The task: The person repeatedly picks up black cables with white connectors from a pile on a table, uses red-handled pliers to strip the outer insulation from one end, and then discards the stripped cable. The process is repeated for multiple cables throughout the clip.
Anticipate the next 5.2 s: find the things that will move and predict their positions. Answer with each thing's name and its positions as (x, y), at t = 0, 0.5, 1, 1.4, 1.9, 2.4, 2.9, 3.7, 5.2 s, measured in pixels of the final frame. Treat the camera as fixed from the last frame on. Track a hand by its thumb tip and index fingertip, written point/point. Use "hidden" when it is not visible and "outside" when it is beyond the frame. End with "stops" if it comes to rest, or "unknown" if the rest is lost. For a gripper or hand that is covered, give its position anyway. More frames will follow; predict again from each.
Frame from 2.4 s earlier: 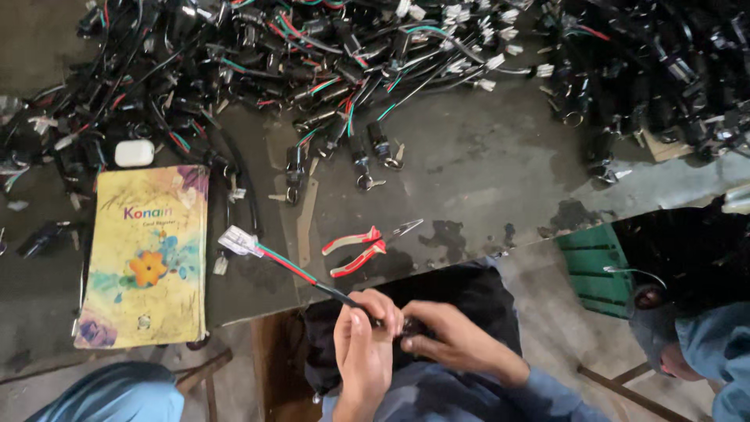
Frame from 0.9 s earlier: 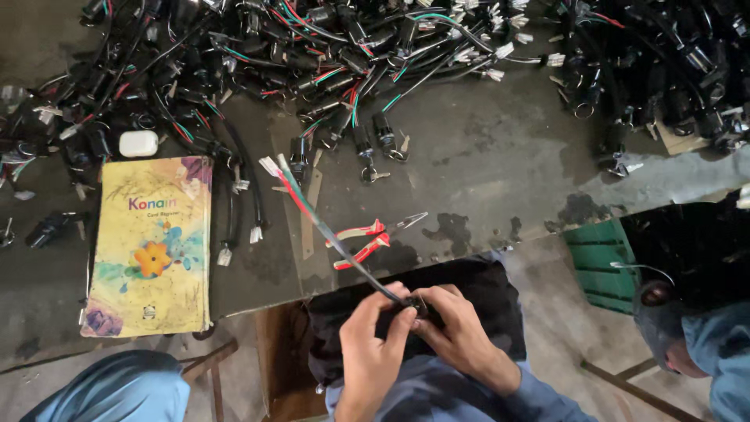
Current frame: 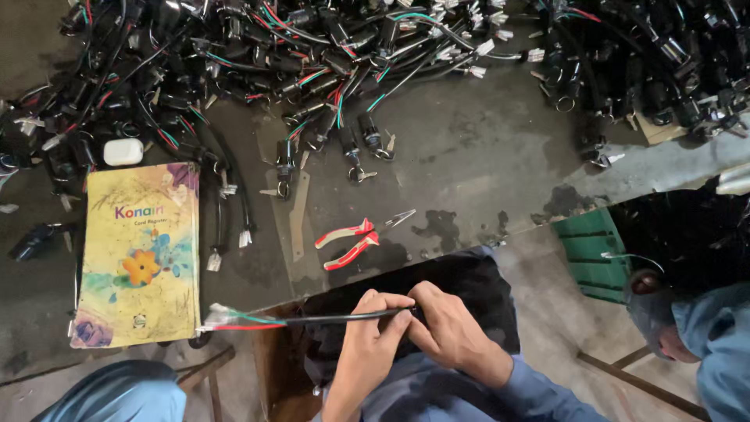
red-handled pliers: (367, 233) (367, 233) (378, 307) (420, 314) (411, 332) (410, 315) (415, 326) (365, 222) (363, 224)
black switch cable with white connectors: (322, 319) (320, 303) (387, 241) (368, 261) (375, 260) (365, 250) (338, 309) hidden hidden
black switch cable with white connectors: (390, 91) (390, 91) (390, 91) (390, 91) (390, 91) (390, 91) (390, 91) (396, 82) (463, 293)
left hand: (404, 314)/(405, 302) (426, 346)/(415, 319) (393, 332)/(385, 308) (432, 324)/(424, 317) (416, 341)/(405, 327) (417, 322)/(405, 305) (420, 322)/(417, 303) (389, 229)/(353, 202) (430, 311)/(434, 324)
right hand: (406, 320)/(413, 304) (425, 332)/(415, 337) (440, 308)/(433, 291) (438, 317)/(423, 293) (428, 324)/(425, 305) (429, 309)/(433, 283) (439, 356)/(430, 332) (364, 133)/(385, 105) (472, 271)/(459, 278)

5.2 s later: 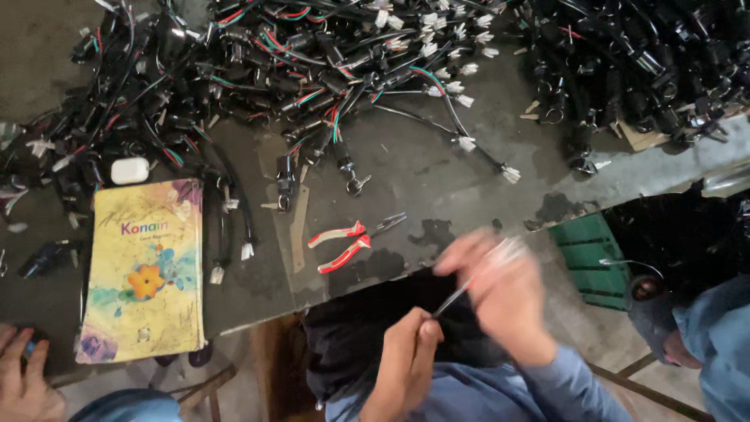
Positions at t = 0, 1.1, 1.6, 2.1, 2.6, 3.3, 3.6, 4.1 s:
red-handled pliers: (360, 237) (360, 237) (360, 237) (360, 237) (360, 237) (360, 237) (365, 235) (411, 327)
black switch cable with white connectors: (455, 295) (295, 325) (319, 270) (320, 277) (346, 327) (348, 271) (408, 226) (377, 262)
left hand: (428, 317)/(433, 331) (337, 326)/(362, 325) (389, 298)/(378, 278) (389, 313)/(381, 287) (411, 326)/(410, 310) (423, 337)/(413, 306) (372, 259)/(352, 231) (422, 336)/(414, 319)
right hand: (466, 276)/(455, 284) (401, 313)/(382, 317) (402, 324)/(401, 301) (404, 329)/(397, 307) (407, 331)/(414, 315) (429, 333)/(424, 328) (435, 301)/(434, 279) (430, 329)/(418, 298)

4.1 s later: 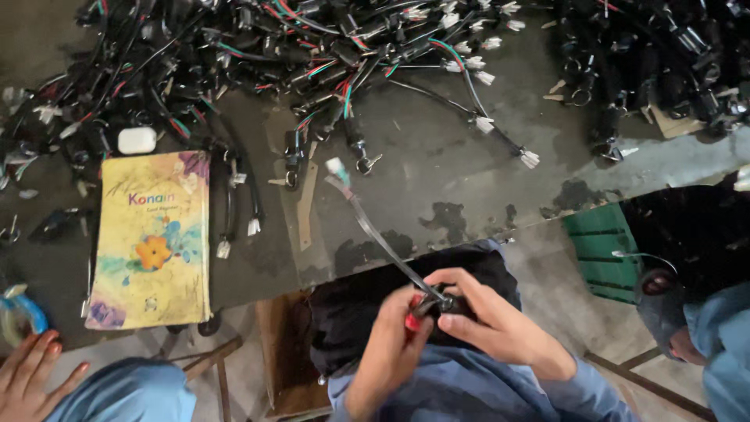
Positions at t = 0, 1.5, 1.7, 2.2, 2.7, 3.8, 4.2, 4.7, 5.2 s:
red-handled pliers: (417, 314) (420, 315) (422, 315) (390, 293) (358, 224) stops
black switch cable with white connectors: (387, 249) (370, 268) (351, 276) (422, 85) hidden hidden hidden hidden hidden
black switch cable with white connectors: (475, 97) (475, 97) (475, 97) (475, 97) (436, 283) (347, 273) (350, 248) (364, 264) (336, 268)
left hand: (428, 323)/(421, 306) (432, 318)/(424, 294) (426, 313)/(423, 294) (399, 297)/(387, 279) (404, 282)/(378, 261) (357, 302)/(378, 305) (391, 288)/(381, 268) (410, 296)/(405, 287) (397, 291)/(392, 281)
right hand: (437, 318)/(426, 286) (444, 335)/(444, 309) (446, 340)/(440, 317) (572, 197)/(603, 176) (507, 323)/(502, 301) (399, 317)/(398, 303) (409, 305)/(403, 287) (427, 298)/(410, 294) (415, 304)/(410, 299)

